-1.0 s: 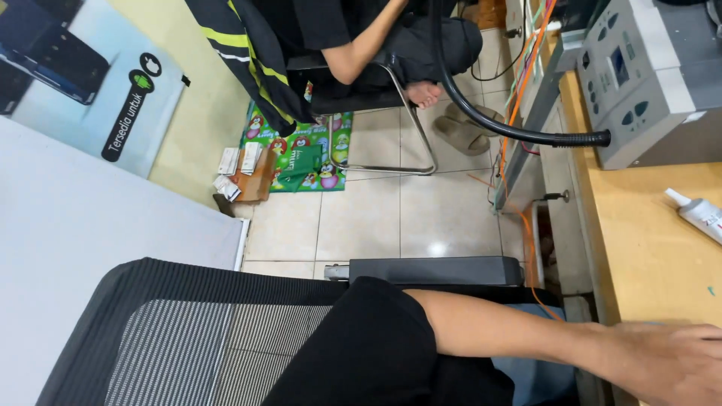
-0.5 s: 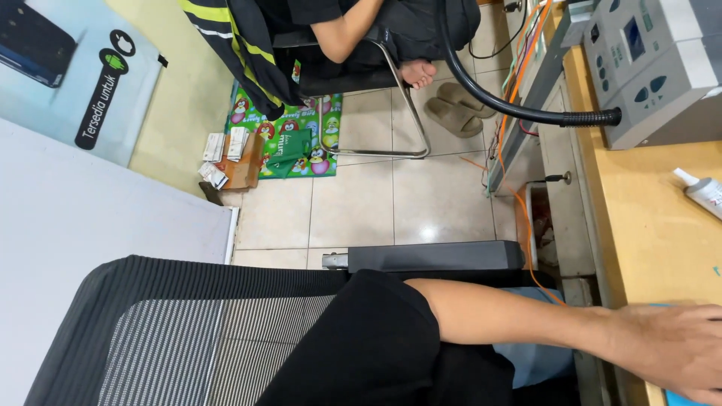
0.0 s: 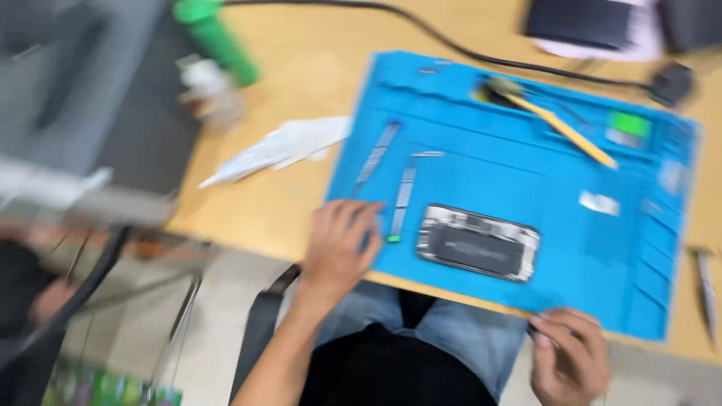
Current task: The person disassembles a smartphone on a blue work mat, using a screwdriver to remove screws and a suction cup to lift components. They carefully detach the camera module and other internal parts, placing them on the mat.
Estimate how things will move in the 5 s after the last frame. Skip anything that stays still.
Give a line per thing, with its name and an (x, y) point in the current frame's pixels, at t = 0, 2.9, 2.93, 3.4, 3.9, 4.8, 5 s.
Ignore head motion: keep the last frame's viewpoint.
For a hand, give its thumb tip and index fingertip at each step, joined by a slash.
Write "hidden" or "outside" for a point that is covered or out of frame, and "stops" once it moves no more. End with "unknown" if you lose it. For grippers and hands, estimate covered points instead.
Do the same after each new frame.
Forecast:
black flex cable with silver bracket: hidden outside outside outside outside (487, 183) (484, 179)
left hand: (386, 231)/(392, 212) (315, 155)/(308, 156) (322, 150)/(315, 151) (403, 148)/(407, 130) (402, 149)/(407, 136) (404, 171)/(425, 164) (406, 171)/(425, 163)
right hand: (547, 326)/(543, 316) outside outside outside (720, 298)/outside (486, 203)/(488, 206) (482, 196)/(482, 203)

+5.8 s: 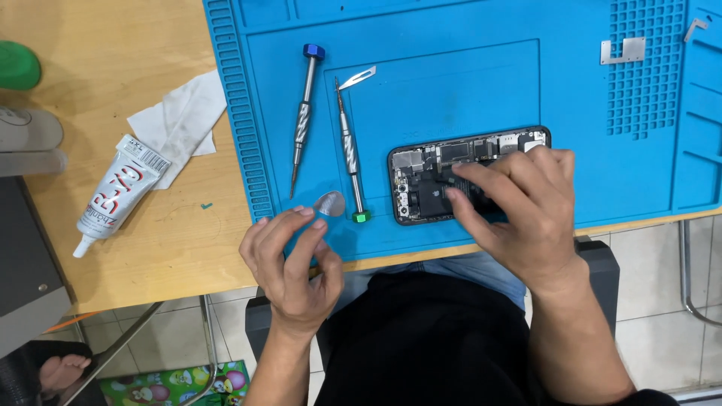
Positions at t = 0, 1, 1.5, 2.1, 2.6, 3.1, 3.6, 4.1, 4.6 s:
black flex cable with silver bracket: (406, 198) (414, 191) (431, 192) (478, 193) stops
left hand: (307, 239)/(322, 226) (310, 234)/(329, 218) (336, 213)/(343, 205) (442, 132)/(433, 148) (472, 159)/(448, 161) (441, 163)/(457, 153) (466, 167)/(433, 166) (446, 160)/(464, 154) (451, 145)/(438, 167)
right hand: (450, 180)/(458, 168) (460, 185)/(467, 182) (476, 180)/(481, 181) (522, 181)/(528, 175) (527, 182)/(530, 177) (540, 180)/(539, 177) stops

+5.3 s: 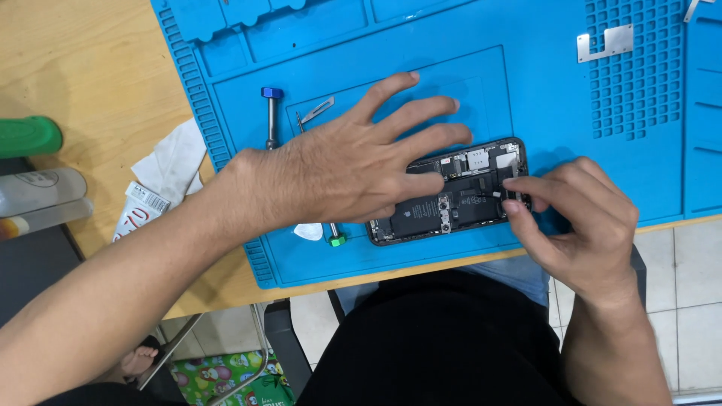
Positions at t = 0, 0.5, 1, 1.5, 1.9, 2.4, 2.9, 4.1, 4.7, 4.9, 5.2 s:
black flex cable with silver bracket: (448, 211) (447, 211) (447, 211) (447, 210) (447, 209) (445, 211) (437, 212) (373, 223) stops
left hand: (404, 192)/(421, 177) (401, 205)/(434, 174) (405, 190)/(431, 177) (372, 198)/(416, 174) (354, 178)/(384, 182) (356, 186)/(375, 186) (348, 184)/(366, 185) (349, 185)/(365, 183) (351, 184)/(364, 179) stops
right hand: (510, 193)/(509, 186) (509, 193)/(508, 185) (511, 191)/(509, 185) (514, 192)/(511, 185) (507, 195)/(509, 186) (486, 201)/(489, 170) (460, 192)/(460, 176) (402, 202)/(400, 197) (400, 190)/(400, 192) stops

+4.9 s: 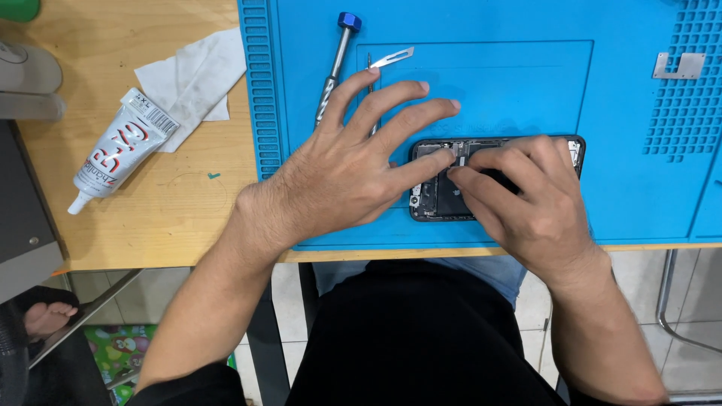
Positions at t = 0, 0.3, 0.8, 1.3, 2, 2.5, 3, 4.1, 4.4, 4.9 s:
black flex cable with silver bracket: (419, 196) (423, 196) (420, 197) (418, 196) (421, 196) (433, 195) (472, 197) (629, 163) outside outside
left hand: (433, 150)/(451, 148) (434, 151)/(447, 149) (431, 151)/(445, 148) (431, 151)/(452, 148) (434, 154)/(435, 153) (420, 141)/(426, 148) (350, 111)/(382, 102) (388, 222)/(391, 213) (386, 212)/(385, 203) (378, 204)/(379, 190)
right hand: (459, 169)/(458, 172) (463, 167)/(460, 170) (464, 164)/(457, 164) (456, 174)/(469, 166) (462, 174)/(471, 168) (475, 197)/(484, 194) (522, 193)/(537, 181) (663, 188)/(680, 181) outside outside

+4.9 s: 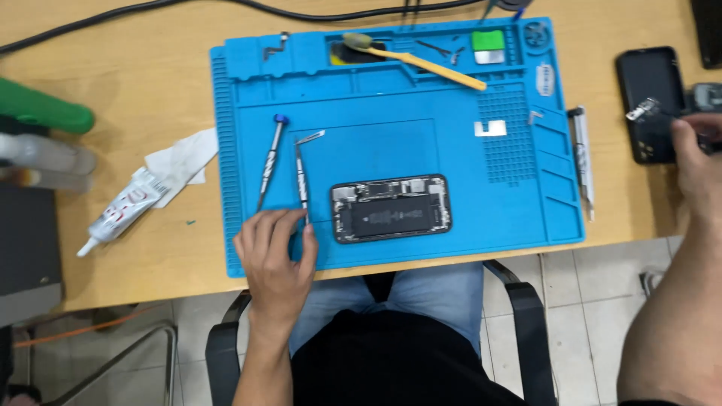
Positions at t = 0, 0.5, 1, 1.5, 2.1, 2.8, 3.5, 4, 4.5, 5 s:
black-capped precision screwdriver: (581, 160) (581, 160) (582, 160) (539, 151) (332, 166) (322, 159) (314, 159) (314, 159) (318, 158) (322, 143)
left hand: (304, 224)/(303, 214) (282, 178)/(266, 174) (268, 191)/(260, 184) (298, 212)/(290, 199) (374, 236)/(356, 181) (340, 211)/(326, 180) (331, 207)/(322, 184) (332, 208)/(323, 184) (333, 209)/(325, 185) (332, 203)/(327, 179)
right hand: (676, 122)/(676, 123) (658, 143)/(664, 131) (575, 150)/(592, 149) (577, 134)/(575, 123) (377, 186)/(394, 167) (363, 183)/(374, 159) (363, 179)/(368, 158) (365, 178)/(373, 150) (365, 177)/(370, 147) (366, 161)/(382, 123)

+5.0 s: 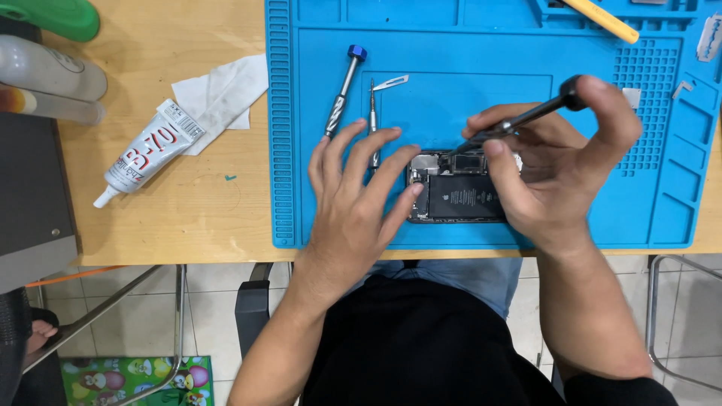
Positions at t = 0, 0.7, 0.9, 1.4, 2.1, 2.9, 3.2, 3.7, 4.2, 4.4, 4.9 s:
black-capped precision screwdriver: (510, 124) (529, 148) (484, 162) (455, 170) (451, 169) (442, 159) (445, 159) (449, 150) (605, 117) (656, 119) (528, 156)
left hand: (420, 180)/(417, 149) (446, 85)/(448, 89) (440, 89)/(452, 92) (445, 80)/(462, 89) (415, 69)/(452, 54) (407, 65)/(434, 59) (380, 127)/(401, 111) (398, 175)/(407, 164) (422, 110)/(417, 109) (423, 81)/(435, 78) (434, 106)/(436, 96)
right hand: (486, 134)/(564, 92) (513, 143)/(642, 133) (465, 168)/(547, 154) (444, 179)/(501, 165) (447, 180)/(487, 164) (441, 168)/(477, 141) (434, 167)/(475, 136) (438, 164)/(482, 125) (561, 123)/outside (633, 118)/outside (525, 155)/(541, 164)

